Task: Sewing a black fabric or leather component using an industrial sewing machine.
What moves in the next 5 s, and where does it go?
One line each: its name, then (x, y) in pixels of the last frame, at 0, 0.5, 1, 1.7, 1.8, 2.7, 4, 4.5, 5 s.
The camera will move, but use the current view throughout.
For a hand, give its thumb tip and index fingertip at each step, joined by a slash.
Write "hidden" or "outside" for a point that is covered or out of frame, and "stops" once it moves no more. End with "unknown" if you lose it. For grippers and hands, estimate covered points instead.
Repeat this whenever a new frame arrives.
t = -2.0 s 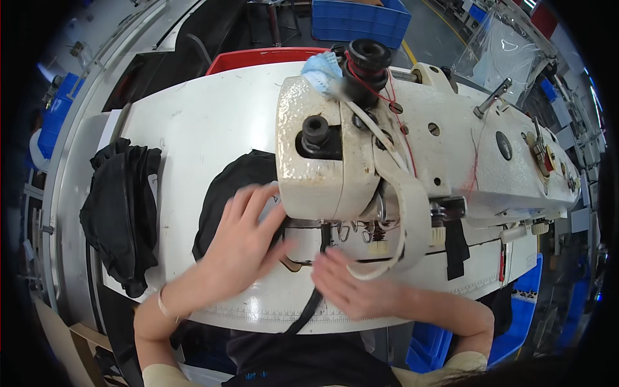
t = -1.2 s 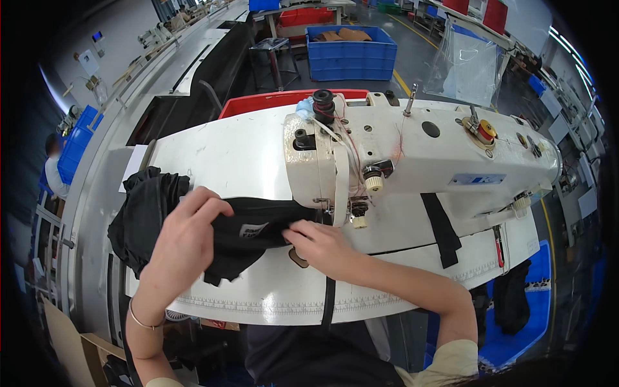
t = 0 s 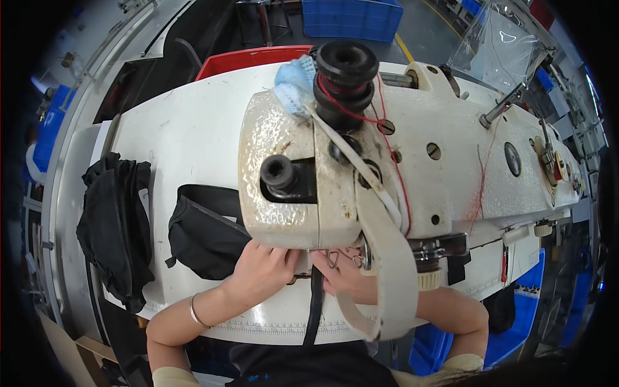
black fabric pouch with label: (211, 227) (199, 226) (185, 229) (179, 233) (178, 233) (205, 255) (208, 221) (218, 217) (230, 230)
black zipper tape: (315, 300) (317, 298) (314, 313) (308, 333) (310, 328) (315, 309) (311, 299) (310, 296) (307, 294)
left hand: (286, 261)/(295, 244) (279, 255)/(293, 241) (294, 261)/(305, 250) (290, 262)/(303, 253) (290, 264)/(303, 253) (295, 267)/(309, 253) (296, 259)/(311, 242) (300, 242)/(311, 228) (297, 266)/(304, 248)
right hand: (324, 274)/(310, 255) (332, 284)/(322, 264) (322, 276)/(321, 267) (316, 279)/(315, 267) (314, 279)/(312, 266) (336, 281)/(325, 270) (334, 264)/(318, 250) (346, 256)/(339, 244) (338, 272)/(318, 256)

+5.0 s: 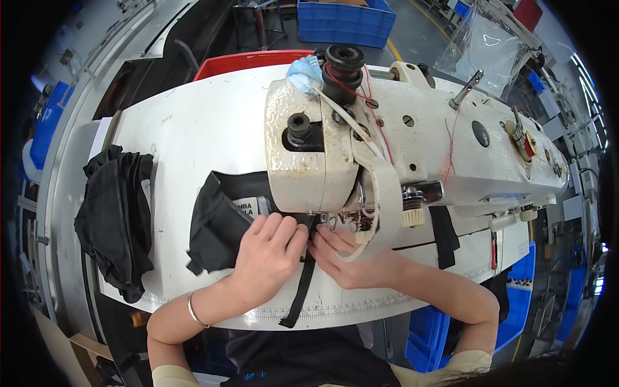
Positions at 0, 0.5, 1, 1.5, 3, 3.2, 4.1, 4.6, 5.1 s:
black fabric pouch with label: (232, 215) (216, 215) (220, 262) (221, 261) (276, 263) (276, 263) (274, 258) (274, 260) hidden
black zipper tape: (305, 276) (311, 276) (312, 291) (312, 290) (319, 262) (319, 262) (320, 259) (320, 260) hidden
left hand: (295, 250)/(302, 232) (274, 232)/(285, 223) (295, 271)/(308, 255) (289, 269)/(305, 250) (287, 329)/(297, 320) (286, 329)/(298, 320) (305, 320)/(314, 308) (304, 319)/(316, 305) (296, 266)/(311, 251)
right hand: (333, 258)/(314, 241) (337, 268)/(328, 258) (326, 278)/(322, 267) (334, 276)/(324, 266) (336, 313)/(327, 306) (337, 315)/(329, 309) (339, 321)/(333, 311) (341, 324)/(332, 309) (334, 259)/(330, 250)

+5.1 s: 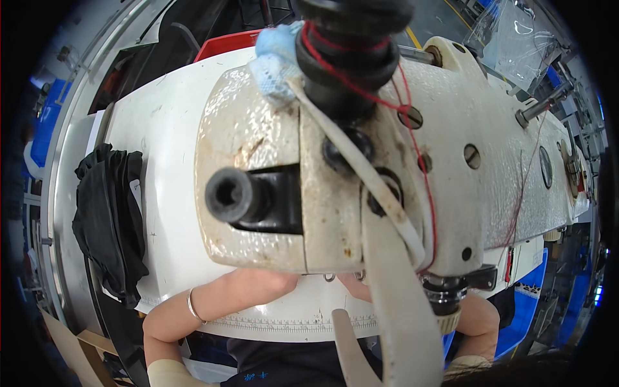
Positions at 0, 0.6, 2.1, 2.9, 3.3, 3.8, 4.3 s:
black fabric pouch with label: hidden hidden (237, 256) (235, 160) (213, 200) (393, 384) (469, 309)
left hand: (297, 274)/(314, 259) (288, 262)/(305, 254) (294, 262)/(312, 249) (298, 230)/(309, 210) (280, 257)/(287, 243) outside (318, 322)/(337, 307)
right hand: (339, 268)/(335, 258) (342, 264)/(337, 248) (356, 245)/(351, 235) (354, 240)/(345, 237) (356, 237)/(340, 242) (394, 367)/(400, 330) (444, 309)/(463, 293)

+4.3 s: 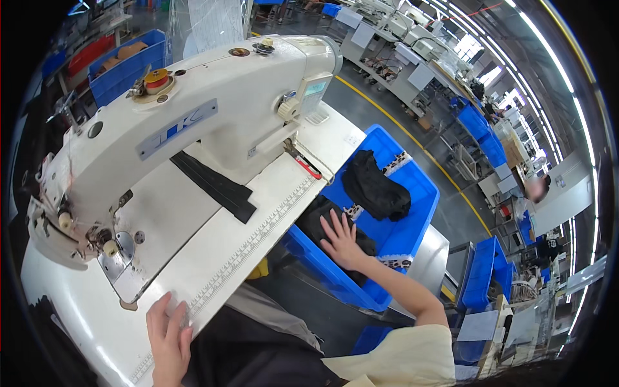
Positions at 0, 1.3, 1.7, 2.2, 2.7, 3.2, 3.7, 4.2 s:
black fabric pouch with label: (327, 227) hidden hidden hidden (322, 272) stops
black fabric pouch with label: hidden hidden hidden hidden (105, 340) (108, 357) (122, 311) (126, 308)
right hand: (322, 247)/(324, 222) (84, 383)/(80, 377) unknown

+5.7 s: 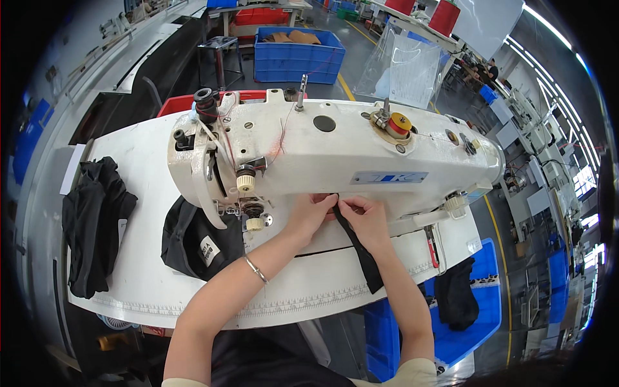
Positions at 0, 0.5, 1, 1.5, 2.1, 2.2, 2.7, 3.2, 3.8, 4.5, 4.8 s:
black fabric pouch with label: (200, 242) (200, 242) (200, 242) (200, 242) (200, 242) (200, 242) (200, 242) (200, 242) (200, 242) (170, 226) (159, 233)
black zipper tape: (360, 247) (350, 216) (380, 205) (365, 302) (208, 346) (204, 342) (219, 350) (267, 376) (261, 342) (248, 288) (252, 294)
black zipper tape: hidden hidden (357, 233) (357, 216) (357, 216) (357, 216) (357, 216) (357, 216) (357, 216) hidden hidden
left hand: (335, 194)/(338, 195) (333, 196)/(339, 197) (336, 181)/(337, 187) (356, 235)/(354, 242) (199, 350)/(196, 314) (211, 346)/(204, 317) (222, 347)/(218, 340) (147, 353)/(145, 347) (236, 301)/(241, 277) (226, 257)/(233, 243) (227, 265)/(237, 254)
right hand: (341, 204)/(338, 204) (342, 207)/(345, 207) (378, 208)/(391, 200) (368, 311)/(355, 294) (237, 353)/(226, 333) (230, 356)/(220, 324) (238, 350)/(236, 343) (338, 348)/(329, 336) (267, 346)/(260, 333) (265, 270)/(251, 257) (264, 269)/(262, 258)

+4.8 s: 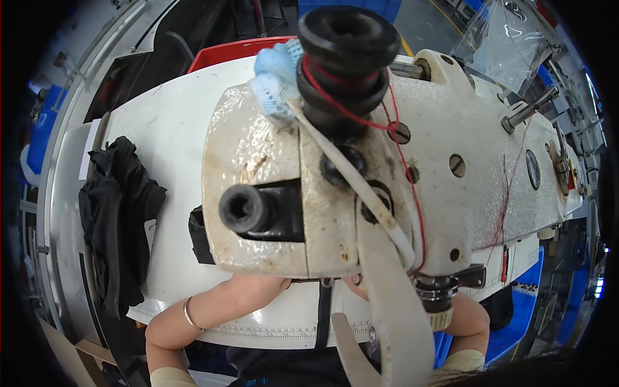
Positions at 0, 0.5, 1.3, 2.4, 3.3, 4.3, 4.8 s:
black fabric pouch with label: (200, 235) hidden hidden (196, 246) (207, 214) (219, 272) (225, 285)
left hand: (290, 268)/(304, 256) (279, 266)/(297, 249) (291, 267)/(304, 250) (288, 277)/(301, 259) (284, 270)/(295, 251) (284, 283)/(303, 266) (291, 287)/(308, 272)
right hand: (336, 273)/(333, 260) (317, 287)/(317, 272) (322, 285)/(319, 271) (345, 277)/(339, 264) (345, 276)/(337, 259) (337, 296)/(324, 281) (334, 301)/(317, 288)

